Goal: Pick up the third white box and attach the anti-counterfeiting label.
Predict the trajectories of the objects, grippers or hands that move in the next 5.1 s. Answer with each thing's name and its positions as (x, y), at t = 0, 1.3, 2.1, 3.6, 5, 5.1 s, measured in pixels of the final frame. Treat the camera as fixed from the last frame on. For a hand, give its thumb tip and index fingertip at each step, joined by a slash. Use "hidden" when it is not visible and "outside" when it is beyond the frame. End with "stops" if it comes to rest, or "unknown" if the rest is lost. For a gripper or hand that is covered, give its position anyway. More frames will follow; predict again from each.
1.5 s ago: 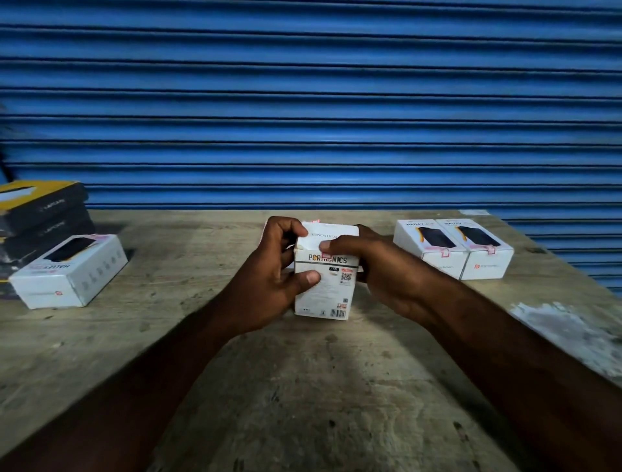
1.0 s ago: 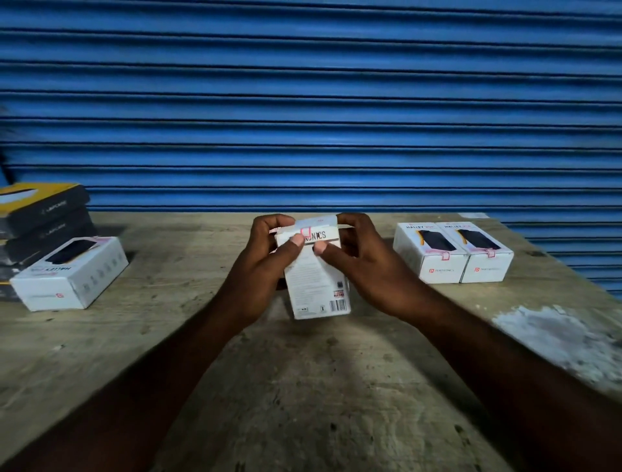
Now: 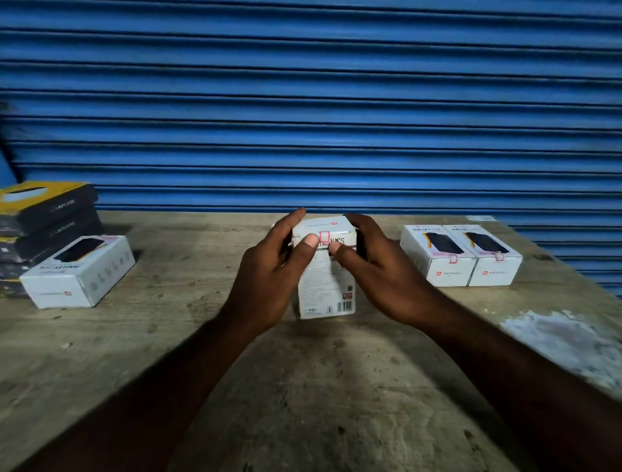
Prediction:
white Portronics power bank box: (326, 268) (337, 254) (326, 228) (408, 292) (435, 223) (440, 220)
left hand: (313, 237)/(306, 209) (334, 260)/(315, 204) (319, 266)/(310, 235) (388, 332)/(418, 236) (445, 238)/(423, 212) (449, 236)/(427, 210)
right hand: (333, 241)/(338, 215) (346, 221)/(363, 224) (338, 261)/(350, 218) (457, 344)/(428, 263) (465, 206)/(464, 218) (471, 204)/(468, 215)

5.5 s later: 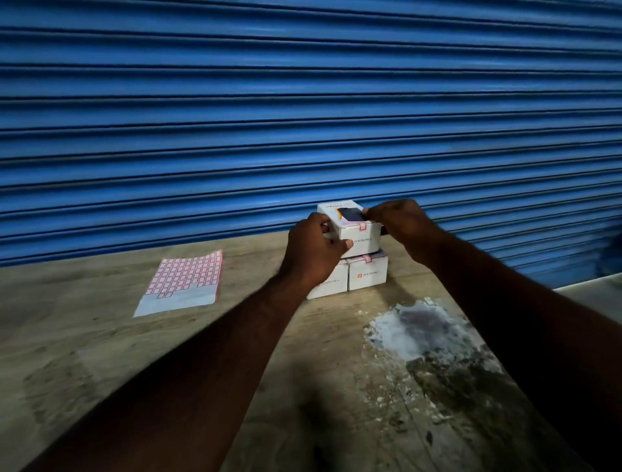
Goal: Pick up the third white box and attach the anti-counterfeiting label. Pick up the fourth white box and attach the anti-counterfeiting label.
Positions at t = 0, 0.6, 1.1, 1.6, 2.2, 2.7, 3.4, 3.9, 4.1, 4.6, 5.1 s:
white Portronics power bank box: outside outside outside outside outside outside (138, 287) (139, 301) (128, 293) (115, 306) (120, 320)
small red-bordered label: hidden hidden hidden hidden hidden hidden hidden (146, 252) (124, 257) (114, 270) (124, 269)
left hand: (351, 242)/(330, 222) (361, 243)/(338, 224) (362, 244)/(338, 223) (260, 261)/(247, 236) outside outside (118, 281)/(106, 292) (124, 314)/(128, 278) (116, 299)/(112, 260) (115, 310)/(98, 255) (115, 314)/(108, 261)
right hand: (364, 211)/(363, 217) (373, 212)/(370, 221) (372, 211)/(370, 225) (316, 179)/(314, 176) outside outside (142, 295)/(167, 270) (151, 296)/(174, 257) (135, 299)/(149, 248) (133, 279)/(124, 260) (136, 268)/(127, 266)

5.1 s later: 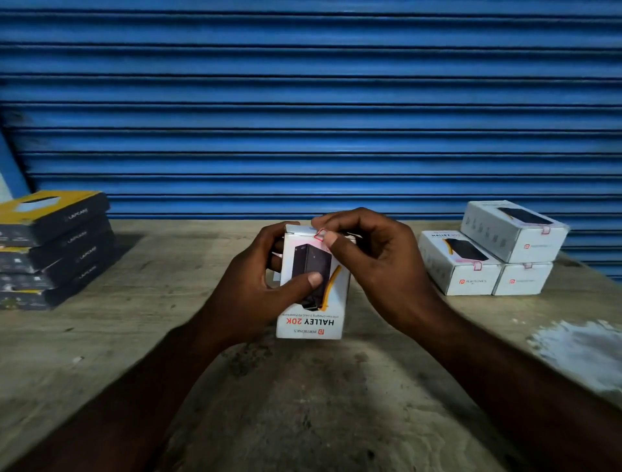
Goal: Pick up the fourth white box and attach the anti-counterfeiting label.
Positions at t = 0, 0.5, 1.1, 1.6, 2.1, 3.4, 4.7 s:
white Portronics power bank box: (313, 282) (311, 284) (309, 284) (314, 288) (313, 285) (311, 267) (312, 251)
small red-bordered label: (320, 235) (336, 209) (327, 242) (326, 240) (328, 241) (325, 235) (320, 258)
left hand: (316, 276)/(303, 225) (312, 273)/(300, 230) (312, 274)/(301, 224) (316, 276)/(308, 228) (317, 276)/(304, 226) (318, 274)/(303, 219) (311, 277)/(293, 213)
right hand: (329, 236)/(324, 233) (343, 209)/(341, 207) (332, 236)/(330, 238) (333, 235)/(331, 238) (333, 237)/(333, 240) (326, 239)/(326, 233) (321, 258)/(308, 233)

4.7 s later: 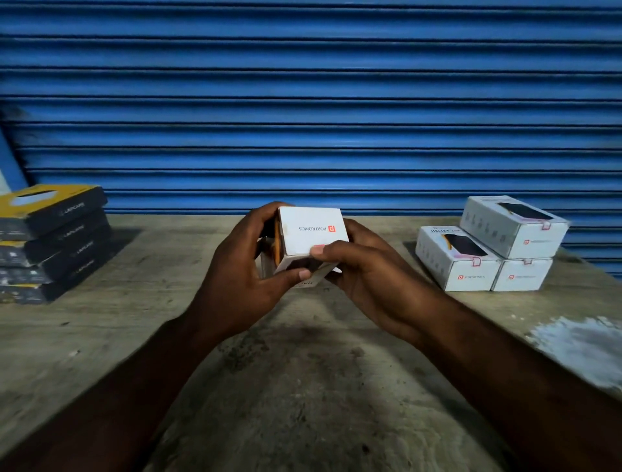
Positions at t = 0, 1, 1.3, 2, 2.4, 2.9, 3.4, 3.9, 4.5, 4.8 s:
white Portronics power bank box: (307, 245) (297, 266) (306, 268) (304, 260) (312, 260) (309, 268) (308, 238) (312, 276) (308, 244) (304, 257)
small red-bordered label: (316, 253) (294, 231) (305, 237) (307, 261) (319, 261) (305, 224) (267, 214) hidden hidden hidden
left hand: (307, 272)/(289, 207) (288, 234)/(266, 198) (288, 239)/(272, 199) (293, 253)/(273, 202) (292, 249)/(277, 200) (302, 240)/(272, 202) (278, 233)/(286, 235) (320, 280)/(309, 218) (320, 270)/(292, 213) (320, 280)/(300, 223)
right hand: (317, 253)/(304, 228) (304, 251)/(301, 230) (312, 239)/(302, 228) (321, 245)/(301, 228) (325, 236)/(310, 226) (319, 234)/(312, 225) (336, 233)/(336, 233) (306, 261)/(331, 214) (311, 260)/(330, 205) (306, 269)/(322, 216)

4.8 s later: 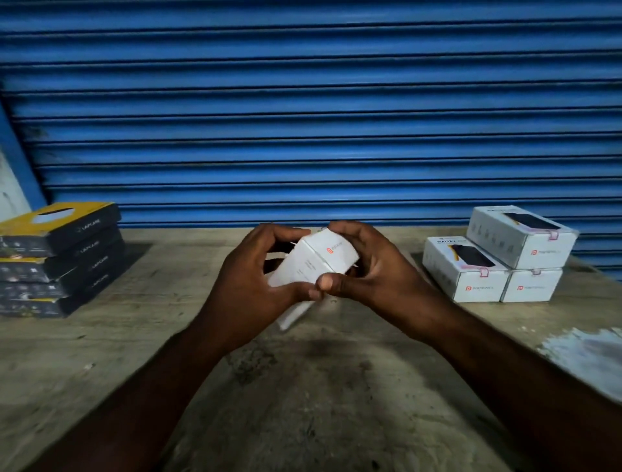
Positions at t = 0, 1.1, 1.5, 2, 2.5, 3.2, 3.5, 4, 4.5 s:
white Portronics power bank box: (311, 271) (309, 281) (316, 292) (323, 301) (324, 298) (318, 294) (318, 295) (322, 295) (327, 298)
left hand: (326, 293)/(306, 237) (325, 275)/(299, 248) (328, 281)/(300, 249) (334, 289)/(316, 248) (333, 284)/(312, 246) (330, 279)/(305, 243) (331, 279)/(306, 242) (331, 280)/(307, 242) (339, 284)/(315, 243)
right hand: (313, 283)/(328, 230) (341, 266)/(328, 240) (329, 255)/(323, 245) (324, 256)/(322, 250) (330, 243)/(328, 241) (335, 233)/(333, 230) (326, 245)/(324, 235) (331, 240)/(322, 239) (326, 249)/(320, 244)

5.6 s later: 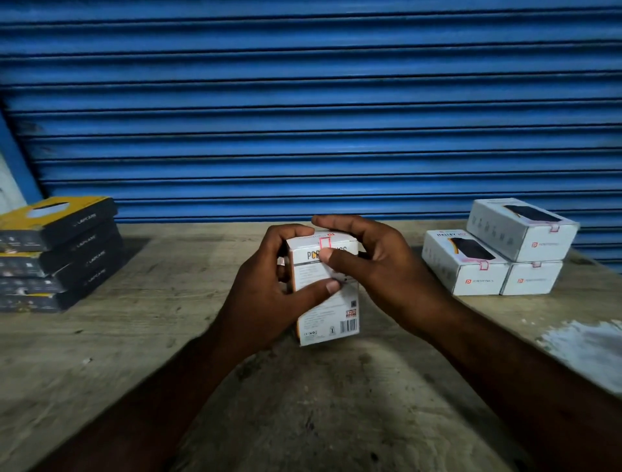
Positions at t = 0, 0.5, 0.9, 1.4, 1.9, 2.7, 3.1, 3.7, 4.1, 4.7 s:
white Portronics power bank box: (324, 288) (320, 286) (318, 266) (316, 259) (310, 268) (308, 272) (318, 253) (314, 257) (326, 263) (330, 273)
small red-bordered label: (326, 243) (321, 243) (322, 249) (327, 254) (311, 240) (304, 254) (316, 260) (314, 257) (323, 250) (335, 227)
left hand: (337, 286)/(313, 236) (332, 285)/(308, 236) (333, 285)/(297, 217) (332, 286)/(297, 220) (321, 266)/(284, 205) (293, 238)/(293, 213) (298, 253)/(285, 208) (324, 255)/(277, 204) (315, 265)/(282, 198) (297, 253)/(299, 232)
right hand: (325, 253)/(317, 220) (328, 256)/(318, 222) (315, 254)/(314, 229) (325, 244)/(311, 231) (331, 228)/(311, 233) (315, 264)/(311, 239) (317, 256)/(335, 210) (334, 237)/(317, 224) (327, 239)/(318, 226) (351, 236)/(344, 238)

